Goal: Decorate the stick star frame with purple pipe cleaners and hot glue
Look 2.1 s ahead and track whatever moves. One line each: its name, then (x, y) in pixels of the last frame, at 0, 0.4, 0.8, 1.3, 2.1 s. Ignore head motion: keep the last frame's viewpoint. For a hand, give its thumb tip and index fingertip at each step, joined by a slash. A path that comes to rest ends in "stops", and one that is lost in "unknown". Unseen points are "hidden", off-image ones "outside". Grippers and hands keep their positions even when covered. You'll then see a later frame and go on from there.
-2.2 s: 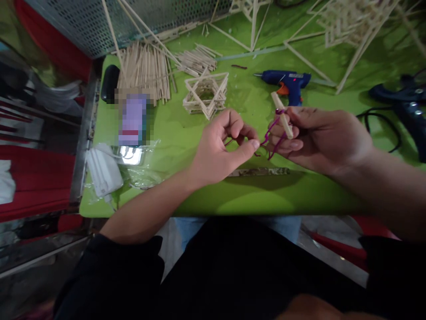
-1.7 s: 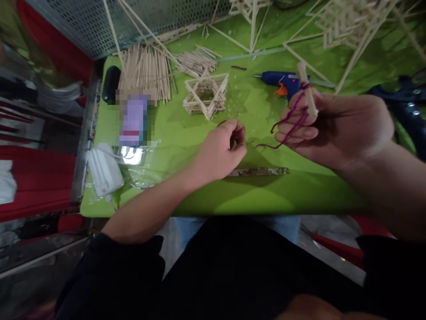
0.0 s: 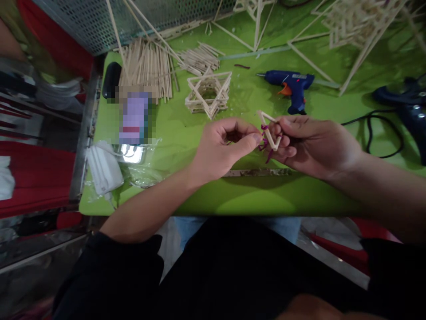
small stick triangle with purple cord tied on: (270, 130) (279, 120) (298, 96) (318, 82) (268, 128)
left hand: (263, 135)/(258, 139) (269, 137)/(258, 143) (245, 133)/(236, 146) (193, 86)/(190, 116) (270, 142)/(266, 130)
right hand: (270, 127)/(273, 135) (276, 119)/(283, 129) (291, 101)/(303, 109) (300, 96)/(316, 100) (268, 128)/(270, 134)

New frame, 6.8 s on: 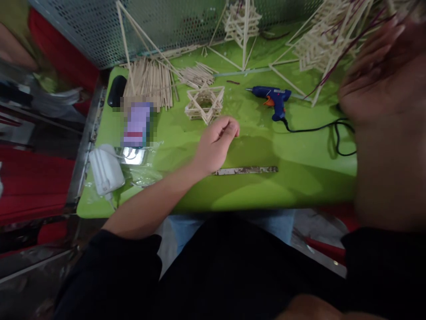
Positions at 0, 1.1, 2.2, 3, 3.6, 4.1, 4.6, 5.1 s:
small stick triangle with purple cord tied on: hidden (328, 47) (294, 67) (322, 54) (301, 95) (283, 125) (272, 113) (257, 134)
short purple cord: hidden (225, 136) (225, 136) (225, 136) (225, 136) (224, 137) (207, 127) (227, 130)
left hand: (239, 120)/(235, 138) (208, 83)/(211, 98) unknown
right hand: (377, 24)/(406, 15) (327, 70)/(326, 66) (300, 74)/(302, 77) (321, 69)/(326, 75) (305, 100)/(303, 102) (284, 126)/(283, 122) (284, 114)/(285, 115) (256, 129)/(252, 122)

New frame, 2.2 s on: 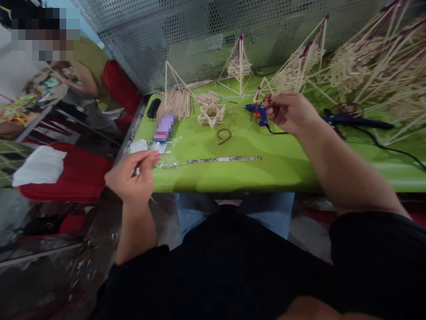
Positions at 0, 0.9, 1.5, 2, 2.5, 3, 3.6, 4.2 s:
small stick triangle with purple cord tied on: (264, 92) (273, 84) (263, 105) (257, 123) (248, 115) (241, 128) (234, 135) (227, 134)
short purple cord: (224, 136) (224, 136) (224, 136) (224, 137) (210, 124) (223, 128) (222, 126) (216, 128)
right hand: (266, 95)/(271, 97) (278, 92)/(276, 95) (265, 107)/(266, 109) (257, 124)/(257, 122) (253, 114)/(256, 116) (239, 125)/(239, 122) (233, 129)/(234, 125) (235, 121)/(239, 127)

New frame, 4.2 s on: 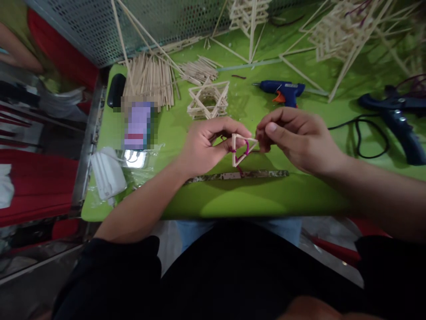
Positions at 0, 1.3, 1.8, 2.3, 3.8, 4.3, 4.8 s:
small stick triangle with purple cord tied on: (242, 148) (261, 135) (271, 144) (264, 144) (245, 116) (247, 115) (253, 120)
short purple cord: (224, 138) hidden hidden hidden (212, 140) (214, 144) hidden
left hand: (251, 138)/(251, 138) (250, 141)/(243, 141) (265, 154)/(253, 153) (264, 151)/(250, 153) (233, 126)/(228, 127) (236, 131)/(232, 133) (241, 135)/(237, 138)
right hand: (261, 126)/(260, 130) (312, 117)/(291, 120) (259, 165)/(249, 166) (269, 156)/(286, 166) (262, 197)/(283, 198) (256, 180)/(274, 182) (254, 170)/(290, 172)

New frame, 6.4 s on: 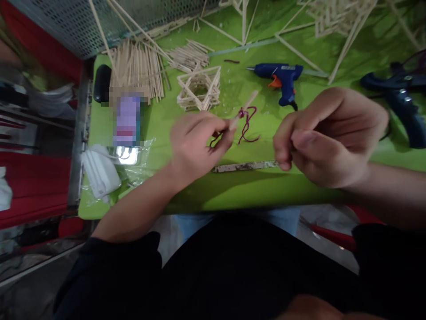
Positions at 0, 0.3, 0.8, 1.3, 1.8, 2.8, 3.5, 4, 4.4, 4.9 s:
small stick triangle with purple cord tied on: (244, 108) (183, 61) (200, 72) (218, 85) (245, 131) (253, 162) (248, 162) (247, 160) stops
short purple cord: (214, 140) (199, 131) (201, 137) (208, 137) (214, 137) (244, 143) (245, 135) (242, 139) (245, 136) (244, 141)
left hand: (234, 128)/(227, 132) (182, 82)/(182, 97) (198, 99)/(197, 102) (211, 107)/(214, 103) (233, 128)/(238, 126) (245, 145)/(251, 141) (246, 155)/(243, 146) (249, 145)/(238, 142) (241, 140)/(244, 141) (241, 144)/(244, 146)
right hand: (283, 139)/(293, 144) (252, 128)/(268, 129) (260, 121)/(271, 147) (244, 149)/(261, 156) (252, 135)/(257, 114) (250, 144)/(250, 143) (250, 144)/(248, 147) (248, 142)/(246, 135) (247, 145)/(249, 148) (249, 146)/(252, 150)

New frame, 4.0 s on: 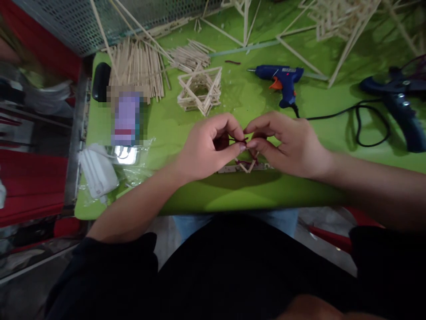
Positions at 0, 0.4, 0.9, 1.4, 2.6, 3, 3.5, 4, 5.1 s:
small stick triangle with purple cord tied on: (247, 162) (242, 161) (244, 161) (247, 157) (247, 154) (248, 153) (252, 156) (251, 156) (247, 144)
left hand: (250, 147)/(239, 143) (242, 141)/(245, 142) (241, 145)/(245, 148) (244, 150)/(238, 152) (246, 150)/(246, 153) (255, 152)/(245, 155) (248, 148)/(247, 142) (248, 141)/(243, 148) (256, 129)/(238, 140)
right hand: (249, 143)/(246, 137) (248, 146)/(249, 149) (250, 147)/(252, 151) (249, 148)/(243, 146) (247, 147)/(247, 150) (249, 148)/(241, 147) (251, 142)/(250, 145) (253, 139)/(249, 141) (255, 141)/(256, 142)

